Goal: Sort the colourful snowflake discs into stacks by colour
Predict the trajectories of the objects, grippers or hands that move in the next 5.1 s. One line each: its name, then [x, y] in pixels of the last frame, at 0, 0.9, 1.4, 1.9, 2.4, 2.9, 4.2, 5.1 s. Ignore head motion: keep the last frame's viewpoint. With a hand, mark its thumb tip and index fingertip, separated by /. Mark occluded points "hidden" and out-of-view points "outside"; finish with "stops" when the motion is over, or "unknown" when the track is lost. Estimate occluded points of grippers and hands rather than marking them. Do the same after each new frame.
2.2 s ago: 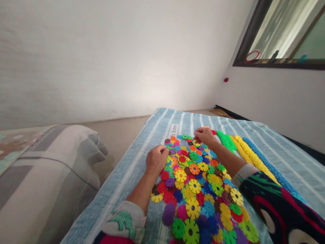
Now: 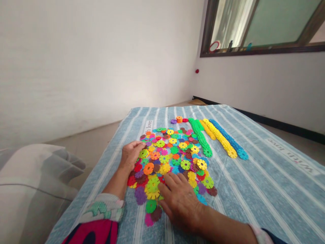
right hand: [158, 203]/[160, 192] [181, 179]/[182, 178] [175, 180]/[175, 180] [169, 174]/[171, 172] [169, 169]/[171, 169] [171, 168]/[174, 166] [172, 169]/[176, 168] [168, 178]/[172, 181]

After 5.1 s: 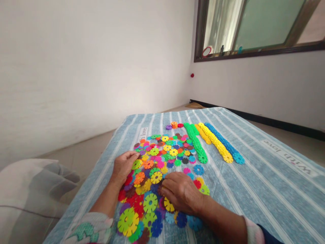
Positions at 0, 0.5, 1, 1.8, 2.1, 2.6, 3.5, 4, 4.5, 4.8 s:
yellow snowflake disc: hidden hidden [167, 192] [167, 192] [167, 192] [167, 192] [167, 192] [168, 196] [166, 196] [182, 161]
right hand: [161, 190]/[166, 194] [184, 160]/[185, 159] [186, 158]/[187, 158] [188, 153]/[188, 157] [178, 172]/[179, 181] [168, 199]/[171, 201] [171, 190]/[173, 191] [167, 196]/[172, 197] [166, 198]/[170, 198] [180, 165]/[183, 166]

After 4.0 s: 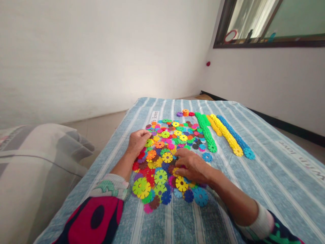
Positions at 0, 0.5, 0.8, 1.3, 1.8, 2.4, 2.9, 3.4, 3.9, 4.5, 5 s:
yellow snowflake disc: [182, 184] [182, 184] [182, 184] [182, 184] [182, 184] [182, 184] [182, 184] [177, 182] [182, 170] [187, 164] [184, 172]
yellow snowflake disc: [176, 172] [176, 171] [194, 144] [225, 134] [220, 131] [222, 132] stops
right hand: [174, 173]/[179, 174] [174, 174]/[179, 174] [191, 148]/[194, 149] [225, 132]/[226, 133] [219, 132]/[220, 132] [221, 133]/[219, 132] [187, 182]/[187, 178] [177, 191]/[181, 188] [184, 166]/[179, 170] [188, 160]/[184, 162] [187, 164]/[182, 166]

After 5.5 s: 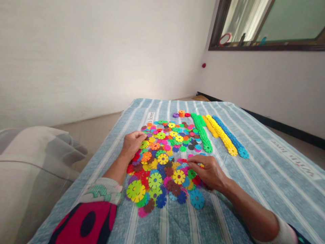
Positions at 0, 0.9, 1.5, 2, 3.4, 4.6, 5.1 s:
yellow snowflake disc: [179, 177] [179, 177] [179, 177] [179, 172] [180, 169] stops
right hand: [190, 164]/[185, 167] [177, 183]/[177, 175] [177, 181]/[177, 173] [178, 181]/[178, 175] [183, 175]/[178, 172] stops

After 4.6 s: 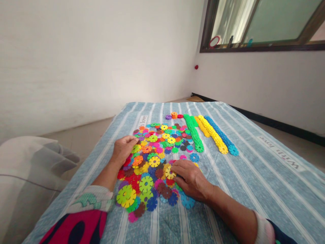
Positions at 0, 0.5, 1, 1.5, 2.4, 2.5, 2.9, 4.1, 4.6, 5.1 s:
left hand: [139, 140]/[139, 141] [138, 140]/[138, 141] [138, 140]/[138, 141] [139, 140]/[138, 141] [140, 140]/[139, 141] [140, 140]/[139, 141] [140, 140]/[139, 141] [140, 140]/[140, 141] [143, 140]/[143, 141] [147, 141]/[147, 143]

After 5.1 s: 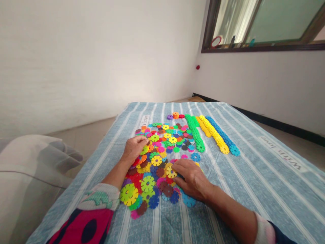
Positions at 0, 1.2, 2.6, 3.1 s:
yellow snowflake disc: [156, 161] [156, 161] [159, 165] [216, 163]
left hand: [149, 140]/[149, 142] [145, 139]/[145, 141] [143, 139]/[143, 141] [142, 138]/[141, 138]
right hand: [174, 178]/[170, 171] [178, 171]/[177, 175] [158, 166]/[158, 165] [214, 163]/[215, 166]

